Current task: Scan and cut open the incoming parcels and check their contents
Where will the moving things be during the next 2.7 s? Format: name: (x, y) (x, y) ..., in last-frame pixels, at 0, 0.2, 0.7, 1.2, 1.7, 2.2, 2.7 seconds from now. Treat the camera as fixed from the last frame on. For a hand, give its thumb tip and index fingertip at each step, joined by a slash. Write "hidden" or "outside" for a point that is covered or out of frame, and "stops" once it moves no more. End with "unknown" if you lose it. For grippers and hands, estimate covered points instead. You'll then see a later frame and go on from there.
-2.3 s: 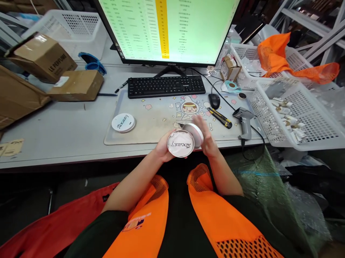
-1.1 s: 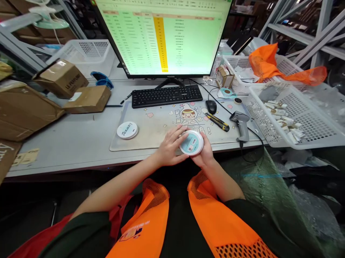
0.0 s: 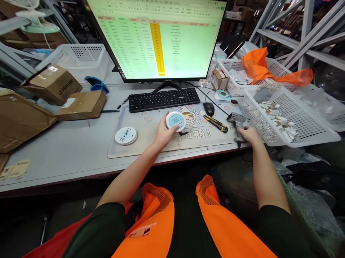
round white jar with blue label: (176, 121) (179, 123) (154, 125) (118, 137) (121, 137) (121, 137) (134, 133)
round white jar with lettered lid: (126, 135) (126, 135) (126, 135) (126, 135) (126, 135) (132, 133) (145, 130)
grey barcode scanner: (238, 125) (240, 127) (210, 133) (203, 131) (203, 131) (203, 131) hidden
left hand: (179, 126)/(168, 113) (182, 125)/(173, 112) (157, 126)/(146, 115) (117, 136)/(108, 132) (128, 138)/(112, 132) (133, 138)/(110, 132) (145, 140)/(124, 126)
right hand: (237, 128)/(241, 131) (230, 132)/(233, 131) (201, 134)/(202, 134) (190, 105)/(187, 104) (182, 106)/(183, 102) (188, 106)/(186, 99) (173, 125)/(169, 118)

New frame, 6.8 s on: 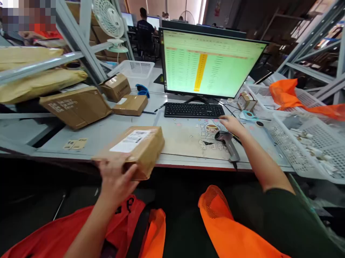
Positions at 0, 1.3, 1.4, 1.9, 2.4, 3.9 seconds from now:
grey barcode scanner: (228, 143) (228, 143) (228, 143) (228, 143) (228, 143) (269, 146)
cardboard beauty parcel with shipping label: (131, 150) (146, 162) (147, 163) (148, 160) (153, 135) (154, 132)
left hand: (143, 171)/(145, 161) (128, 171)/(131, 169) (130, 173)/(132, 170) (136, 177)/(136, 167) (156, 156)/(147, 142) (147, 148)/(138, 124)
right hand: (221, 121)/(219, 120) (206, 120)/(207, 115) (206, 120)/(207, 115) (222, 122)/(223, 120) unknown

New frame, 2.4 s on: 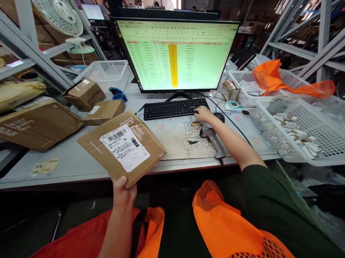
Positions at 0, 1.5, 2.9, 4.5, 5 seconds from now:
grey barcode scanner: (214, 141) (255, 137) stops
black and yellow utility knife: hidden (226, 134) (227, 132) (214, 136) (196, 151)
cardboard beauty parcel with shipping label: (123, 148) (127, 142) (131, 144) hidden (128, 146)
left hand: (127, 172)/(119, 156) (121, 162)/(106, 137) (138, 164)/(135, 151) unknown

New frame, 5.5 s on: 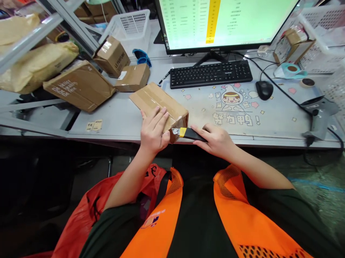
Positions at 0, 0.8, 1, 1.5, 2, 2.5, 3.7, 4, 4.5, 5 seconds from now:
black and yellow utility knife: (190, 134) (252, 116) (246, 125) (204, 135) (262, 97) (204, 132) (229, 125) (220, 122) (280, 106) (263, 117)
cardboard beauty parcel with shipping label: (160, 110) (155, 114) (158, 112) (171, 110) (171, 113) (170, 110) (192, 118) (199, 116) (198, 116) (197, 119)
left hand: (167, 130)/(170, 113) (119, 130)/(123, 115) (134, 118)/(132, 110) (182, 139)/(174, 119) (174, 136)/(169, 118) (179, 130)/(179, 121) (182, 128)/(174, 117) (196, 136)/(189, 126) (192, 136)/(186, 126) (207, 109)/(213, 91)
right hand: (194, 141)/(190, 125) (249, 120)/(253, 111) (244, 131)/(245, 120) (207, 143)/(204, 128) (257, 101)/(262, 93) (207, 138)/(204, 125) (235, 131)/(225, 117) (229, 127)/(225, 116) (280, 111)/(279, 102) (227, 105)/(224, 98)

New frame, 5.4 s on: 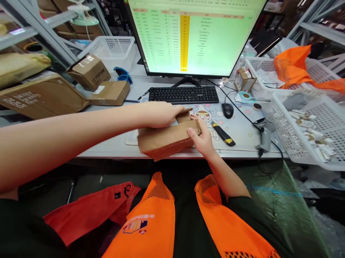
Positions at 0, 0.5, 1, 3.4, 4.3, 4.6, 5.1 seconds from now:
grey barcode scanner: (266, 134) (266, 134) (266, 134) (269, 137) (259, 135) stops
cardboard beauty parcel with shipping label: (168, 136) (166, 133) (163, 131) hidden hidden hidden hidden
pale blue product box: hidden (168, 131) (168, 131) hidden (166, 117) (138, 130) (137, 136)
left hand: (173, 117)/(180, 111) (165, 116)/(169, 113) (132, 142)/(133, 139) unknown
right hand: (190, 129)/(188, 119) (192, 137)/(183, 137) (190, 133)/(189, 125) (271, 149)/(276, 145) unknown

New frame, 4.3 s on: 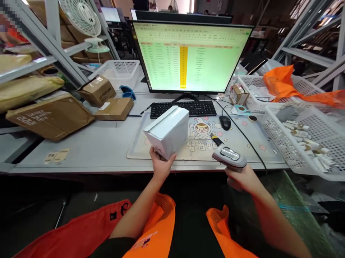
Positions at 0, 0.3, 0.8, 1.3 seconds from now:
pale blue product box: (168, 131) (141, 144) (139, 150) (141, 150)
left hand: (174, 154)/(153, 145) (152, 163)/(130, 159) (151, 164)/(130, 164) (151, 165)/(130, 164)

